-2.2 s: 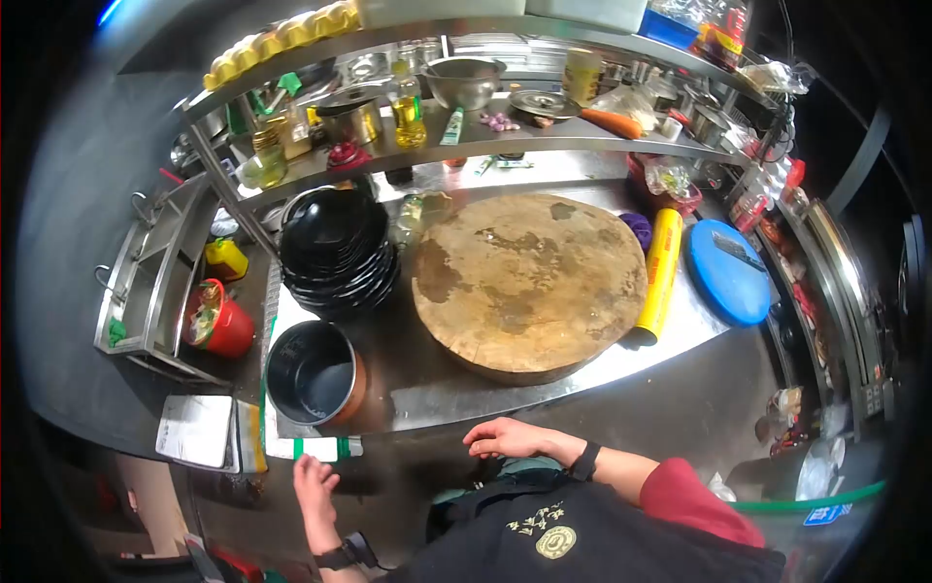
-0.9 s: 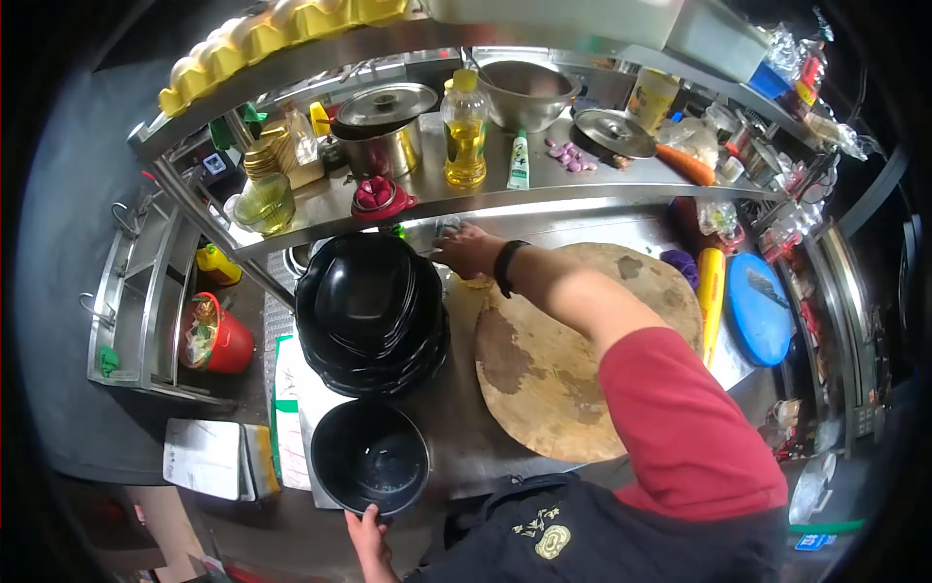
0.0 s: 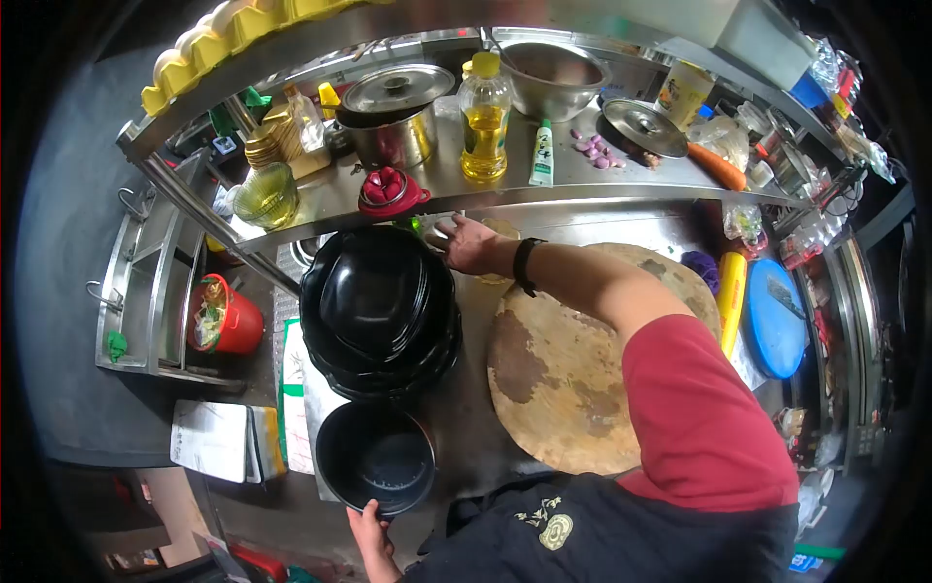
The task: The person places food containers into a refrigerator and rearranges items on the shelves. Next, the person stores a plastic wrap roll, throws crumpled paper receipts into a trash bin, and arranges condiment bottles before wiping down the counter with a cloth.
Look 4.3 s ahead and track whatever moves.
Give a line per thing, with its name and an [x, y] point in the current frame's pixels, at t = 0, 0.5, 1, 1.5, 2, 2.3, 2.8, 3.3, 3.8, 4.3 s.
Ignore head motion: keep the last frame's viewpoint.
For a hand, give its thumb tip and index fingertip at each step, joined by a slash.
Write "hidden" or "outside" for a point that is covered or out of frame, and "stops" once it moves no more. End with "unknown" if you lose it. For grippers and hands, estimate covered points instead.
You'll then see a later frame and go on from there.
clear plastic water bottle with green label: [478, 262] [503, 326] [329, 557] [270, 464] [178, 347] [200, 355] stops
left hand: [373, 504]/[362, 491] [360, 506]/[351, 495] [311, 544]/[302, 528] [256, 580]/[258, 574] outside [216, 566]/[221, 565] [199, 525]/[203, 519] [229, 527]/[234, 521] [171, 478]/[175, 475] [135, 408]/[131, 396]
right hand: [454, 259]/[439, 252] [548, 369]/[513, 347] outside/[322, 558] [270, 468]/[276, 466] [180, 364]/[192, 354] [228, 437]/[232, 423] [359, 541]/[367, 534] [408, 569]/[410, 568] [307, 491]/[311, 488] [217, 416]/[224, 412]

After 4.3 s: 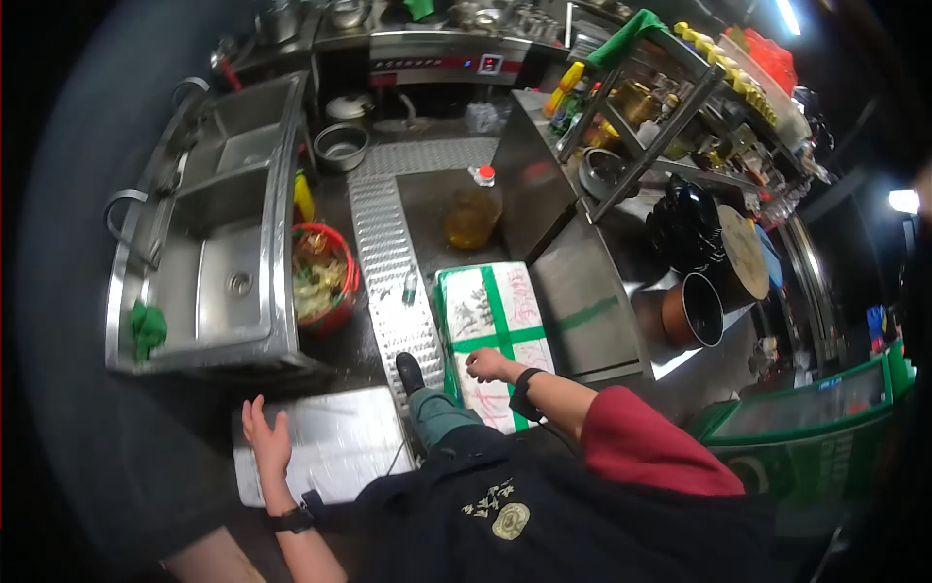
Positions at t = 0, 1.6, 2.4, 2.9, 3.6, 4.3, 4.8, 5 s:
clear plastic water bottle with green label: [409, 287] [399, 289] [394, 386] outside hidden hidden hidden hidden
left hand: [281, 418]/[260, 399] [290, 313]/[263, 309] [330, 516]/[312, 506] outside [416, 542]/[399, 529] [664, 434]/[654, 422] [752, 366]/[749, 361] [763, 358]/[759, 356]
right hand: [470, 372]/[468, 367] [394, 295]/[407, 301] [405, 379]/[406, 374] outside [597, 495]/[596, 492] [660, 506]/[657, 504] [679, 500]/[677, 500] [683, 493]/[679, 494]

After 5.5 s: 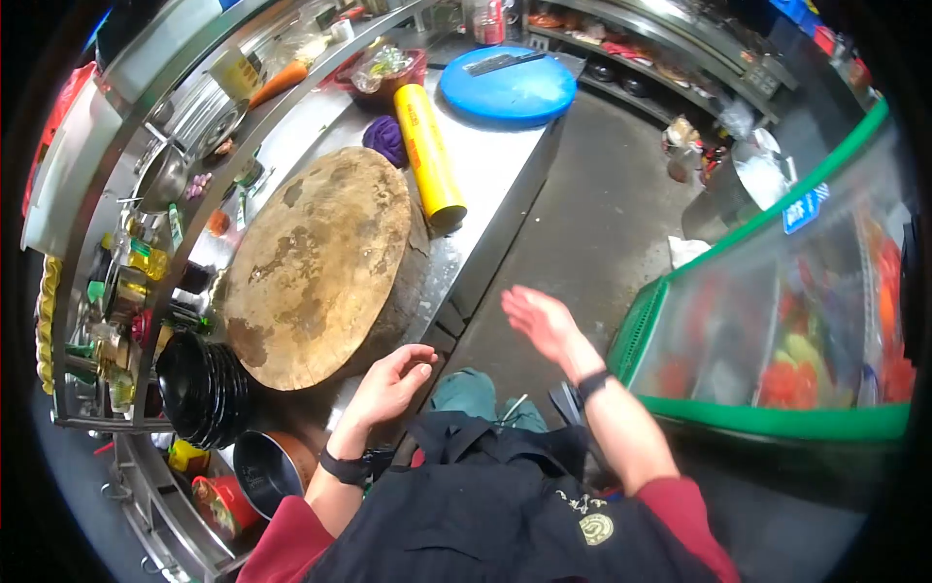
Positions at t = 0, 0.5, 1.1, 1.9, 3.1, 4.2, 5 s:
yellow plastic wrap roll: [428, 154] [430, 146] [578, 62] [678, 126] [665, 103] [665, 104] [668, 95]
left hand: [428, 369]/[433, 354] [420, 307]/[419, 297] [540, 160]/[538, 162] [625, 65]/[623, 69] [605, 78]/[604, 81] [590, 103]/[586, 108] [580, 110]/[577, 111]
right hand: [528, 294]/[513, 289] [448, 187]/[441, 191] [638, 142]/[620, 129] [686, 141]/[681, 146] [671, 116]/[669, 117] [683, 128]/[681, 132] [681, 102]/[678, 104]

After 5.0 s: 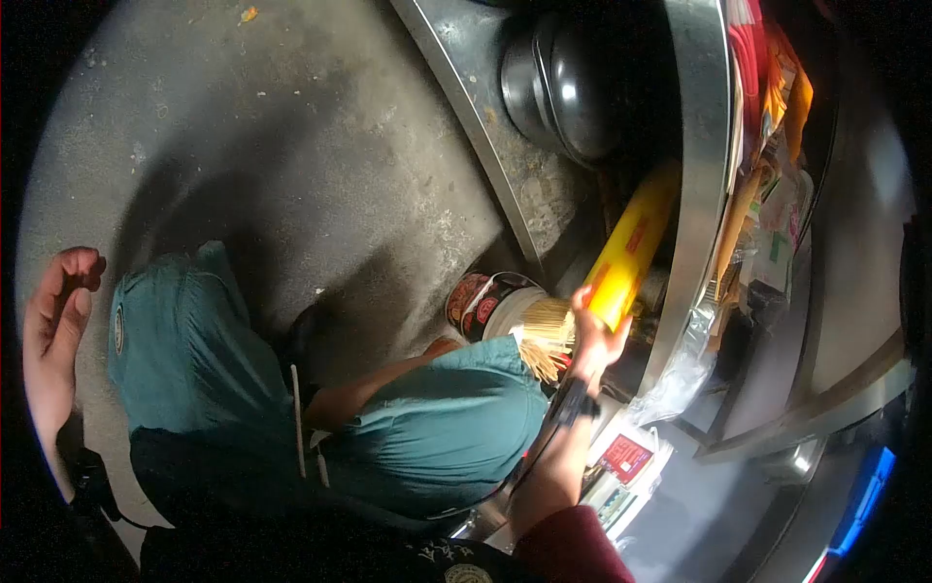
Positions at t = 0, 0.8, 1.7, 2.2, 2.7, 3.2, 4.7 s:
left hand: [73, 295]/[77, 262] [74, 322]/[79, 282] unknown
right hand: [632, 314]/[620, 289] [639, 267]/[623, 273] [723, 511]/[738, 490] unknown

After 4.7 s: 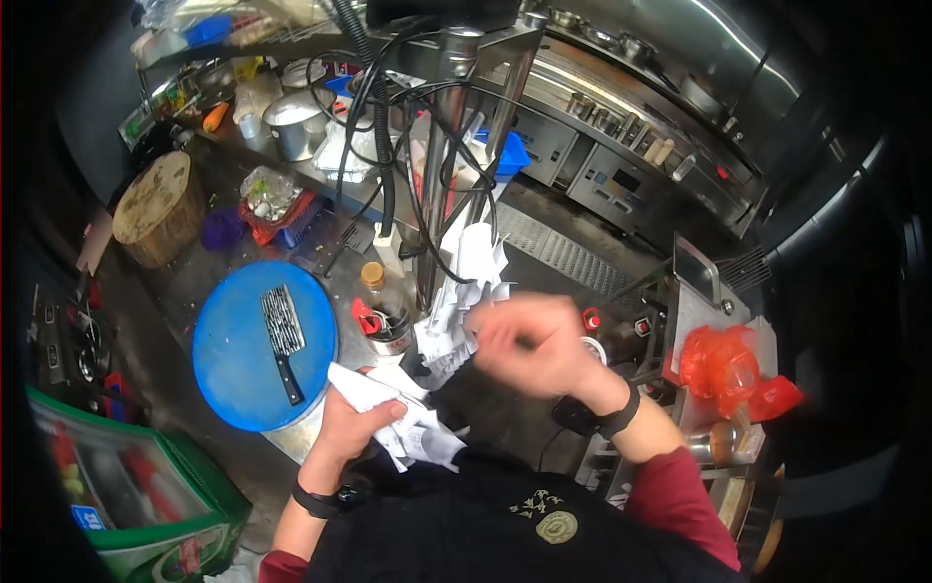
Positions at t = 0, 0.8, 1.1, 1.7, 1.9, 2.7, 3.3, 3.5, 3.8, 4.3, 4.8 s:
long strip of white paper receipts: [415, 394] [459, 329] [460, 337] [555, 358] [586, 322] [612, 236] [631, 204] [624, 210] [609, 182] [649, 122] [655, 125]
left hand: [403, 408]/[396, 374] [471, 320]/[470, 294] [476, 350]/[476, 321] [546, 372]/[545, 359] [581, 351]/[575, 325] [664, 245]/[655, 221] [602, 153]/[605, 161] [616, 133]/[619, 143] [636, 108]/[630, 116] [552, 123]/[552, 131] [592, 140]/[591, 135]
right hand: [486, 349]/[486, 318] [520, 322]/[505, 297] [507, 330]/[493, 322] [559, 373]/[564, 348] [598, 368]/[615, 320] [656, 225]/[647, 209] [671, 134]/[677, 119] [658, 138]/[653, 122] [645, 121]/[641, 105] [665, 57]/[667, 52] [677, 35]/[678, 31]

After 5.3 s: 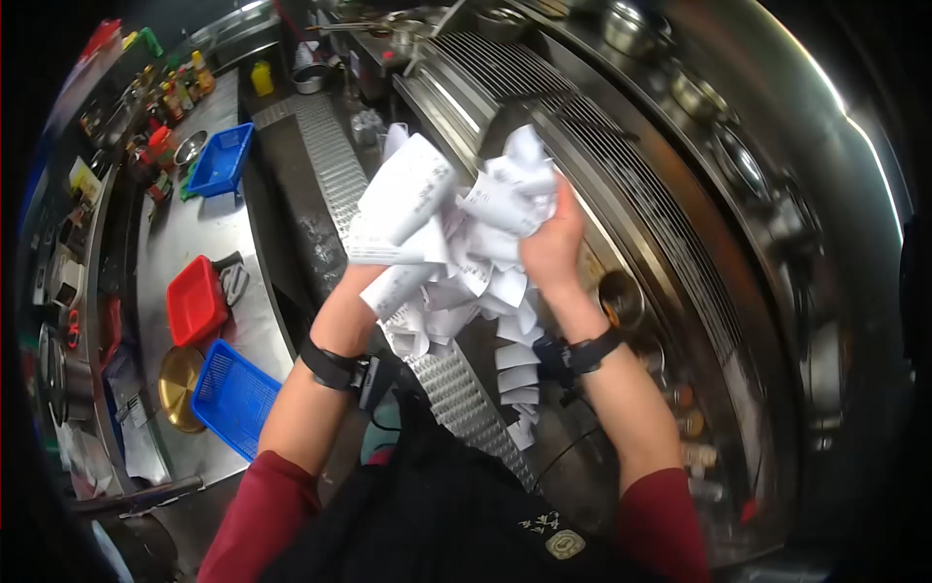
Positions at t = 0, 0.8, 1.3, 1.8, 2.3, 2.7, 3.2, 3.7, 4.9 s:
long strip of white paper receipts: [459, 240] [323, 100] [322, 47] [292, 26] [259, 15] [240, 5] [226, 10] [220, 22] [183, 65]
left hand: [449, 230]/[451, 194] [326, 84]/[319, 89] [316, 36]/[319, 36] [289, 25]/[288, 24] [250, 19]/[247, 15] [230, 41]/[222, 44] [242, 29]/[239, 31] [228, 40]/[229, 43] [181, 71]/[184, 73]
right hand: [519, 209]/[544, 169] [317, 101]/[332, 68] [317, 53]/[319, 39] [286, 27]/[287, 19] [261, 13]/[260, 10] outside outside [225, 12]/[233, 3] [189, 60]/[185, 57]

